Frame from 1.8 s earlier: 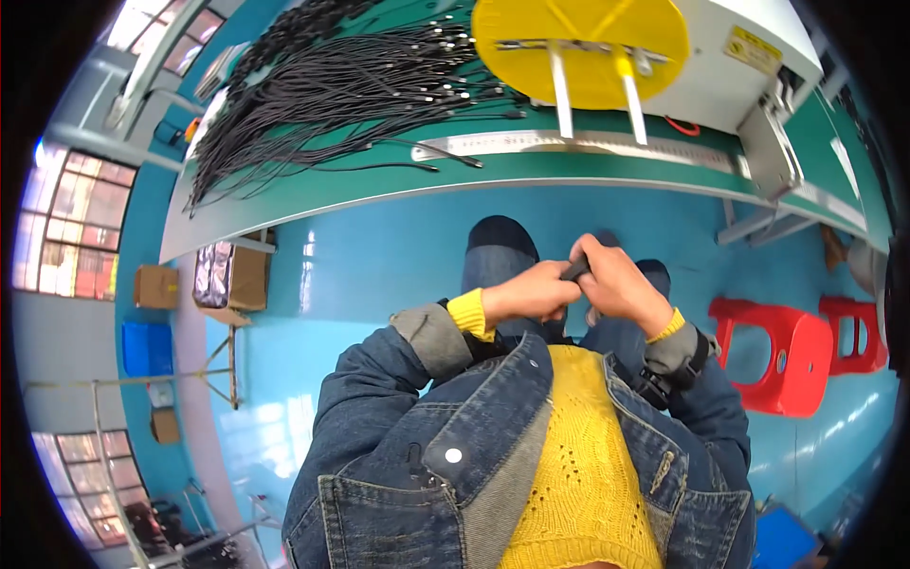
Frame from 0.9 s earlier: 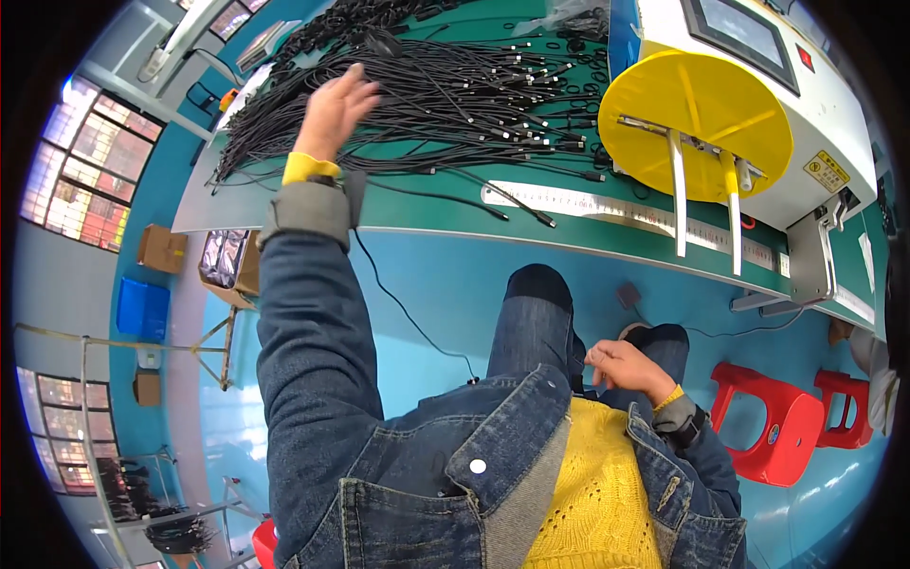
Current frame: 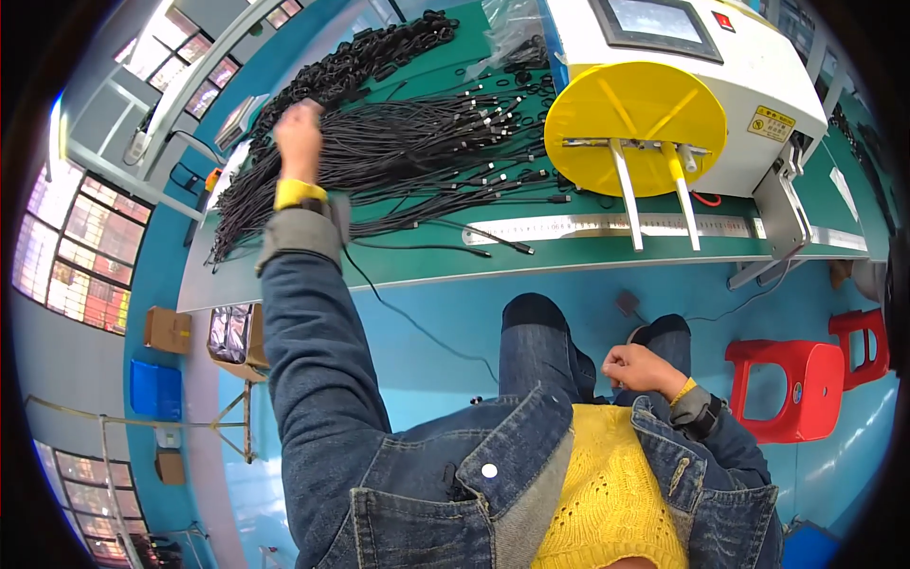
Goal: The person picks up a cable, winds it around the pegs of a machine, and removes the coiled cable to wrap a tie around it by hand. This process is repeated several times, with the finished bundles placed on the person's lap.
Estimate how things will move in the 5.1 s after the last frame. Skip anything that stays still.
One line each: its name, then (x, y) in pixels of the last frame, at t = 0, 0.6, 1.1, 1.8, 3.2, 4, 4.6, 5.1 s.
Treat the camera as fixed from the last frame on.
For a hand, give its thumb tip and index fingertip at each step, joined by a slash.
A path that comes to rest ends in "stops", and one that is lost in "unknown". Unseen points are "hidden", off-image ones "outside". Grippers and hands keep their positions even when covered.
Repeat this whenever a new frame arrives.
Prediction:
black cable: (310, 105) (273, 159) (500, 319) (565, 293) (596, 148) (645, 189) (658, 189) (651, 193)
left hand: (320, 119)/(320, 117) (286, 183)/(291, 177) (488, 320)/(489, 317) (562, 296)/(567, 285) (587, 167)/(583, 154) (611, 210)/(612, 180) (665, 232)/(667, 205) (647, 227)/(643, 210)
right hand: (601, 371)/(608, 375) (611, 365)/(614, 354) (641, 379)/(636, 332) (680, 330)/(678, 313) (660, 293)/(664, 299) (656, 289)/(660, 292) (676, 222)/(682, 218) (669, 221)/(688, 190)

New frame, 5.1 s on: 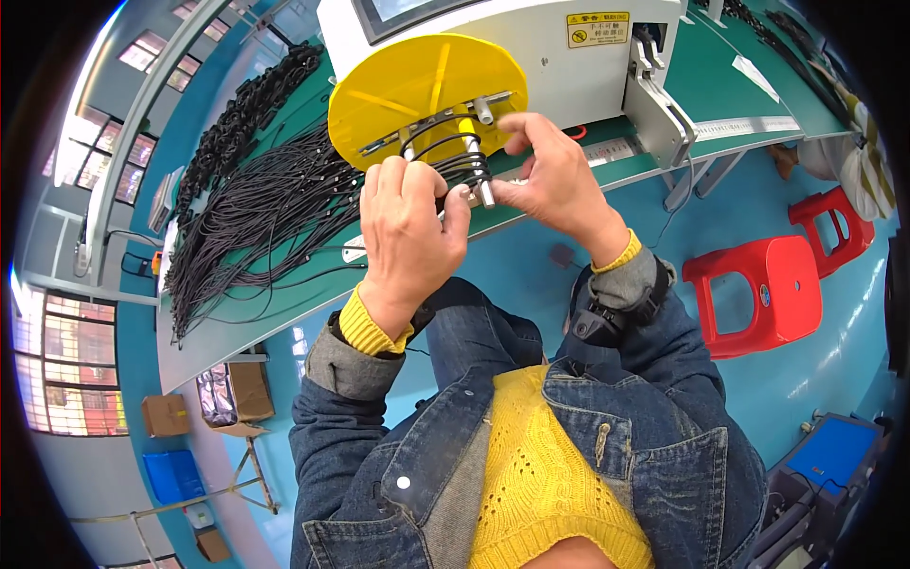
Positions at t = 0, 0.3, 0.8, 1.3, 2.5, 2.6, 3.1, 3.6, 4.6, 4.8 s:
black cable: (452, 162) (457, 151) (457, 166) (470, 158) (489, 321) (489, 326) (460, 296) (453, 289) (473, 306) (470, 304)
small black tie: hidden hidden hidden hidden hidden hidden hidden (467, 278) (485, 316) (479, 317)
left hand: (456, 197)/(438, 185) (457, 180)/(414, 134) (454, 174)/(421, 134) (467, 186)/(453, 168) (508, 335)/(504, 343) (510, 339)/(506, 346) (478, 302)/(482, 302) (468, 283)/(474, 287) (498, 324)/(498, 315) (489, 326)/(492, 313)
right hand: (492, 179)/(501, 140) (483, 184)/(491, 102) (476, 190)/(477, 132) (471, 177)/(488, 154) (491, 318)/(488, 300) (495, 319)/(489, 304) (463, 185)/(468, 177) (470, 274)/(471, 278) (488, 327)/(478, 301) (489, 302)/(491, 296)

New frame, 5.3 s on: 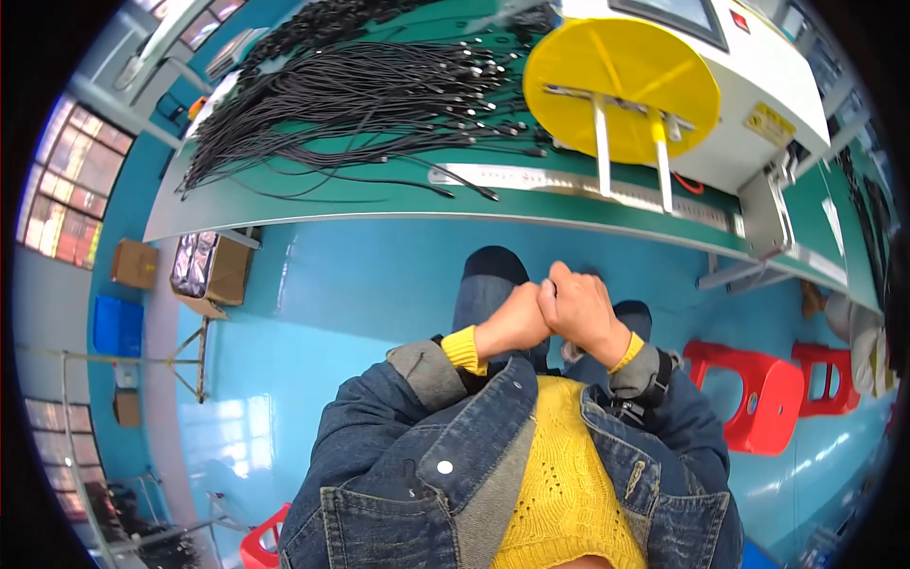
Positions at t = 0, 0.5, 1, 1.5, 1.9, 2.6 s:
black cable: (464, 116) outside hidden hidden hidden hidden
black cable: hidden hidden (416, 83) (604, 153) (597, 104) (595, 107)
left hand: (560, 320)/(556, 312) (358, 36)/(361, 59) (403, 96)/(413, 92) (583, 157)/(589, 147) (590, 108)/(588, 104) (581, 120)/(583, 101)
right hand: (536, 286)/(556, 283) (549, 309)/(547, 327) (594, 288)/(599, 265) (673, 214)/(690, 192) (650, 146)/(657, 146) (638, 270)/(639, 270)

